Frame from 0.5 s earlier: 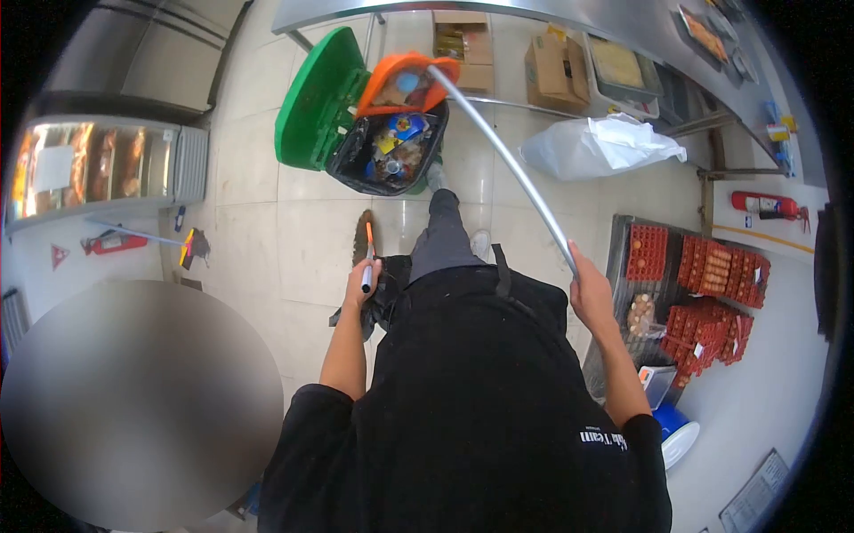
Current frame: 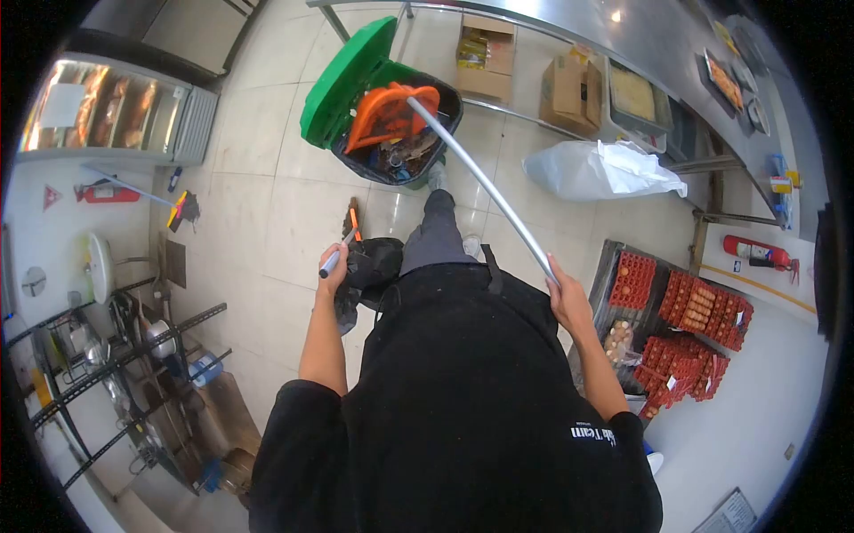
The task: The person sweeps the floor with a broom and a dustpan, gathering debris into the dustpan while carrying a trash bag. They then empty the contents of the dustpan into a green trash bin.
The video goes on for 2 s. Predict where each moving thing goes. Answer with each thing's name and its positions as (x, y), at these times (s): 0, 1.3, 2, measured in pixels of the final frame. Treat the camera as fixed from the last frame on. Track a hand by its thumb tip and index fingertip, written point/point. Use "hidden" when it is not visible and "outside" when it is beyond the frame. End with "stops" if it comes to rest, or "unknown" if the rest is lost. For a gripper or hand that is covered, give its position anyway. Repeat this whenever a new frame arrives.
orange long-handled dustpan: (394, 116) (523, 131) (446, 196)
orange broom with silver handle: (347, 236) (362, 232) (327, 248)
black trash bag: (367, 273) (343, 284) (320, 305)
left hand: (345, 245)/(346, 255) (335, 230)/(327, 244) (325, 260)/(326, 269)
right hand: (552, 279)/(552, 255) (567, 282)/(564, 273) (506, 200)/(501, 193)

